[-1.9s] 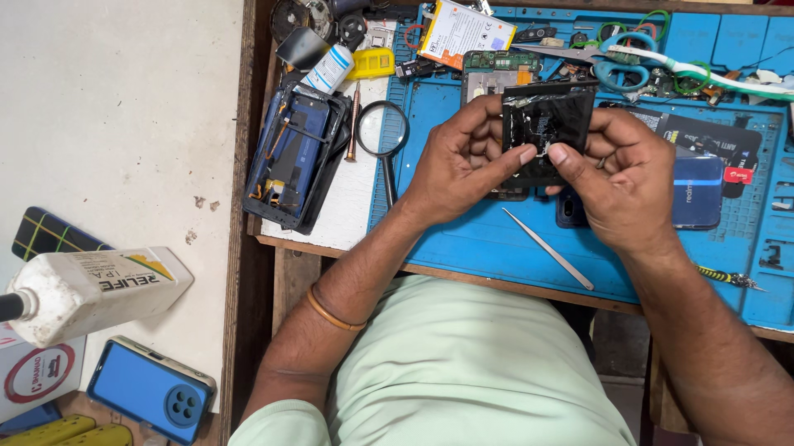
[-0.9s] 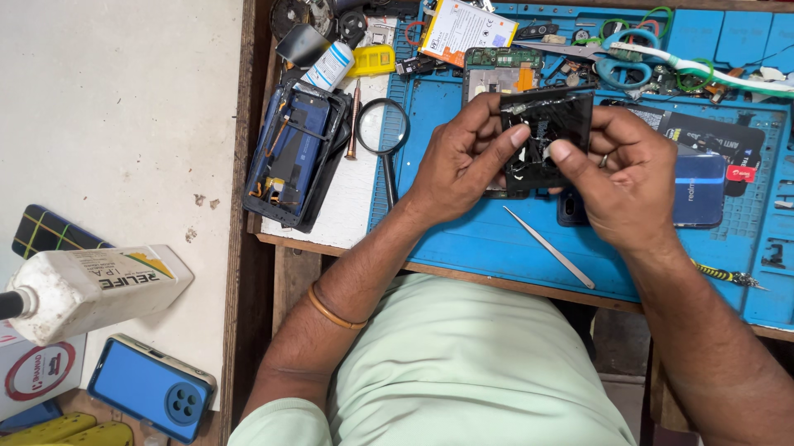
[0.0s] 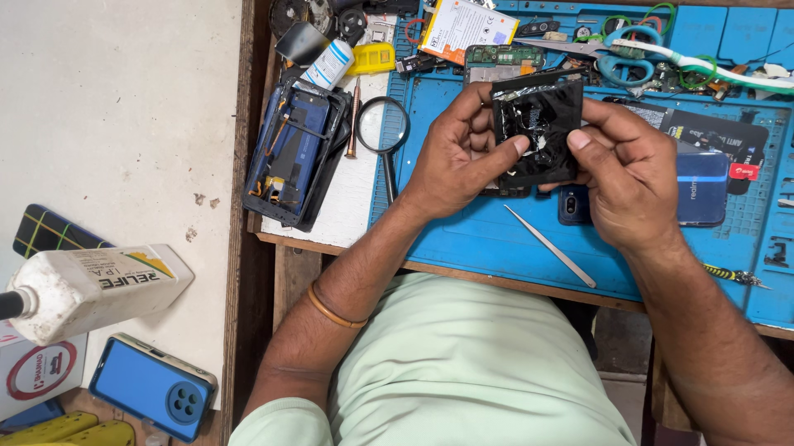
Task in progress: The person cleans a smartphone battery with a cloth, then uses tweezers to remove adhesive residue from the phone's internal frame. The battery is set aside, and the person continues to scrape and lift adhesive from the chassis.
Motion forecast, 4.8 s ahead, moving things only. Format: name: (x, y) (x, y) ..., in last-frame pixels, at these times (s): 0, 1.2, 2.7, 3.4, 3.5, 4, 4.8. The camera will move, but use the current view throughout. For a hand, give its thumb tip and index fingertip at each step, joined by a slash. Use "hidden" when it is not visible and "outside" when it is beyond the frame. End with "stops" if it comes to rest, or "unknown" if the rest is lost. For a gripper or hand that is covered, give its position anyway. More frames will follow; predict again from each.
black phone battery: (537, 130) (357, 43) (188, 123) stops
open phone chassis with orange flex cable: (496, 72) (496, 72) (500, 124) (521, 160) (524, 160) (512, 164) (532, 194)
left hand: (523, 145)/(518, 97) (328, 36)/(314, 28) (478, 138)/(459, 60) (498, 182)/(487, 119) (502, 186)/(495, 129) (493, 186)/(484, 134) (500, 213)/(494, 156)
right hand: (577, 135)/(559, 107) (525, 166)/(541, 120) (506, 180)/(519, 164) (533, 164)/(539, 157) (538, 162)/(546, 156) (535, 162)/(540, 153) (595, 131)/(593, 126)

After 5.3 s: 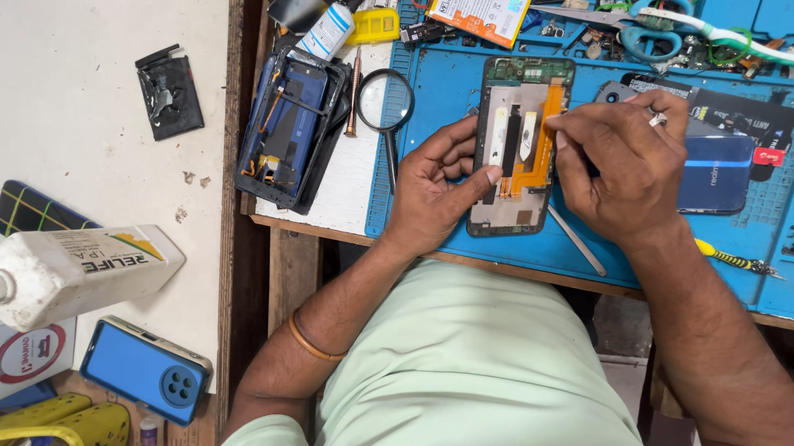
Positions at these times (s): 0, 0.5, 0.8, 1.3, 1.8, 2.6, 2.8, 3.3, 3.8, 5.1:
open phone chassis with orange flex cable: (521, 146) (526, 148) (526, 150) (519, 149) (526, 148) (537, 143) (527, 145) (528, 144) (533, 142) (527, 133)
left hand: (497, 173)/(489, 115) (501, 182)/(495, 124) (504, 186)/(496, 121) (511, 189)/(497, 117) (509, 189)/(501, 119) (510, 185)/(504, 117) (502, 175)/(494, 108) (505, 174)/(498, 109) (502, 176)/(496, 112) (484, 150)/(491, 99)
right hand: (559, 131)/(555, 124) (532, 149)/(537, 141) (539, 154)/(546, 145) (525, 147)/(529, 133) (541, 145)/(550, 146) (560, 129)/(573, 129) (582, 110)/(592, 111) (541, 137)/(551, 127) (703, 49)/(684, 60) (643, 89)/(652, 94)

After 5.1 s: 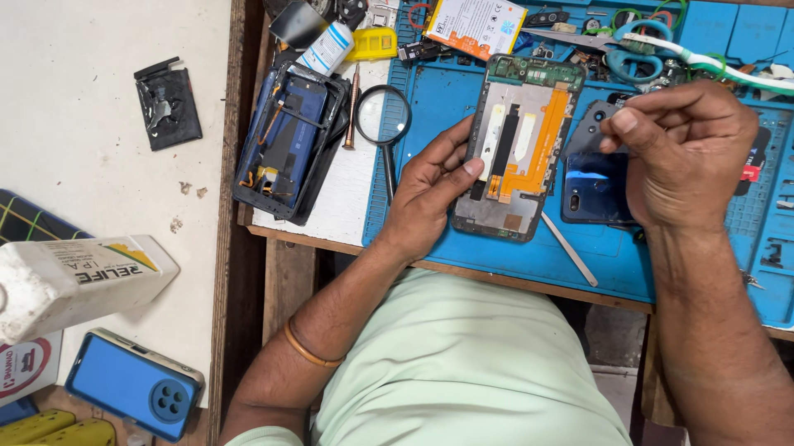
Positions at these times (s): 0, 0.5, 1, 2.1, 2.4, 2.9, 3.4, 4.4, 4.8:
open phone chassis with orange flex cable: (517, 149) (483, 124) (487, 123) (519, 155) stops
silver tweezers: (562, 242) (562, 242) (535, 207) (567, 202) (568, 202) (559, 199) stops
left hand: (476, 164)/(483, 116) (441, 143)/(446, 104) (455, 146)/(448, 104) (486, 167)/(487, 128) stops
right hand: (626, 109)/(634, 113) (585, 128)/(594, 123) (535, 224)/(557, 213) (555, 207)/(549, 190) (556, 206)/(552, 191) (544, 198)/(543, 186) (556, 201)/(554, 188) (544, 203)/(537, 182) (551, 200)/(540, 183)

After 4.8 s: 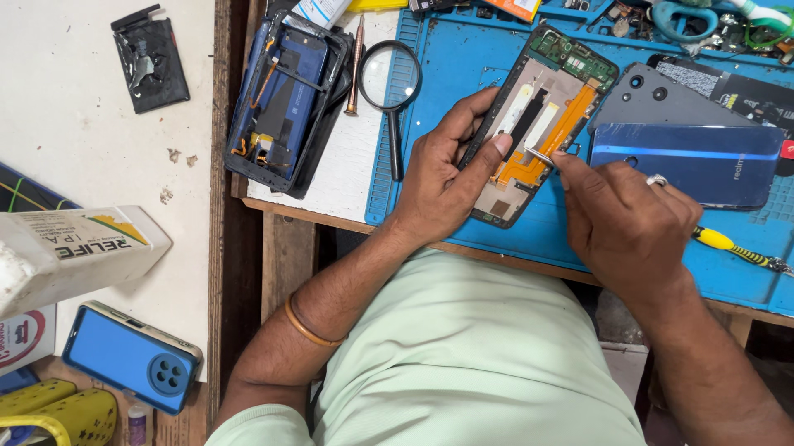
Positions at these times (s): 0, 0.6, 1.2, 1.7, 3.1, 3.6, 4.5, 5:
open phone chassis with orange flex cable: (535, 125) (541, 128) (550, 140) (553, 143) (558, 147) (552, 150) stops
silver tweezers: (582, 173) (605, 163) (620, 159) (613, 168) (613, 164) (590, 171) (582, 188) (584, 176)
left hand: (504, 141)/(503, 92) (505, 143)/(506, 95) (512, 160)/(516, 108) (513, 160)/(517, 108) (511, 151)/(529, 117) (508, 144)/(533, 122) (514, 150)/(530, 119) (510, 144)/(532, 118)
right hand: (571, 174)/(562, 154) (589, 161)/(594, 138) (605, 163)/(603, 136) (599, 174)/(595, 149) (600, 169)/(597, 146) (571, 180)/(564, 161) (573, 191)/(551, 178) (560, 188)/(555, 168)

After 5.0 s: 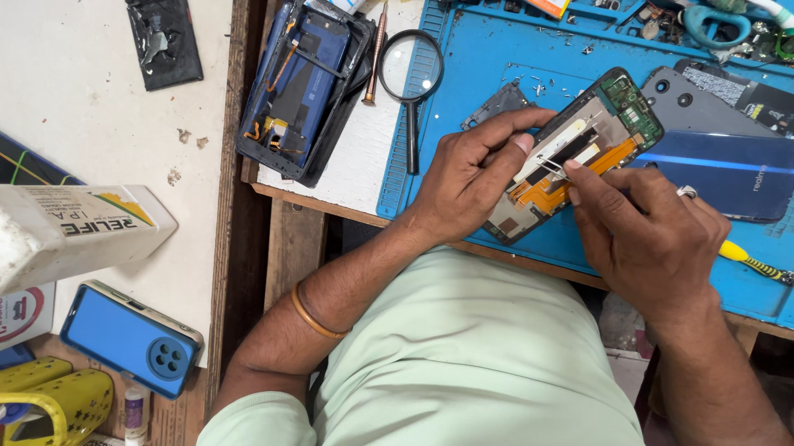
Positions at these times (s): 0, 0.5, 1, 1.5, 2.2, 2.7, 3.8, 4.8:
open phone chassis with orange flex cable: (567, 156) (561, 153) (568, 158) (567, 163) (567, 151) (566, 152) (567, 147) (571, 130)
silver tweezers: (599, 178) (592, 185) (599, 183) (593, 195) (598, 176) (597, 176) (613, 163) (627, 153)
left hand: (527, 143)/(550, 117) (522, 143)/(543, 112) (521, 150)/(544, 118) (520, 148)/(545, 119) (524, 149)/(544, 114) (524, 150)/(545, 115) (523, 139)/(537, 105) (518, 128)/(533, 92)
right hand: (574, 190)/(571, 169) (577, 180)/(560, 164) (578, 189)/(562, 171) (576, 204)/(554, 193) (571, 186)/(572, 165) (574, 186)/(569, 164) (563, 156)/(572, 156) (573, 154)/(588, 148)

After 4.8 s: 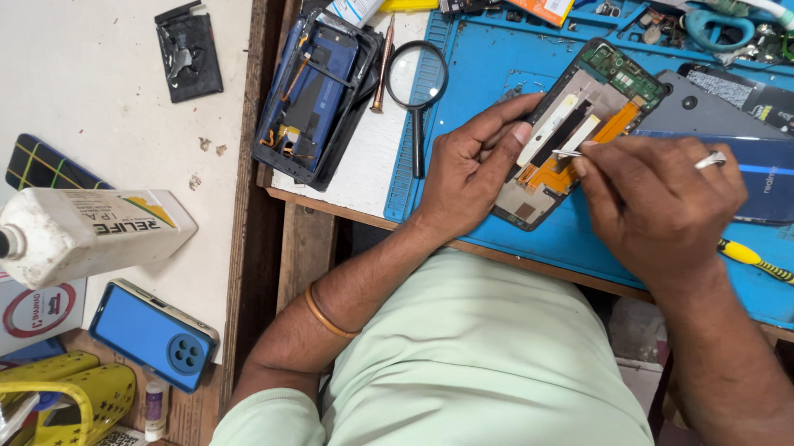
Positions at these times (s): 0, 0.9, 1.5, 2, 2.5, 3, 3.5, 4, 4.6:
silver tweezers: (633, 156) (613, 159) (623, 155) (624, 154) (627, 154) (638, 155) stops
left hand: (523, 133)/(538, 98) (528, 135)/(542, 96) (532, 139)/(547, 102) (529, 141)/(545, 104) (531, 141)/(546, 104) (535, 141)/(552, 107) stops

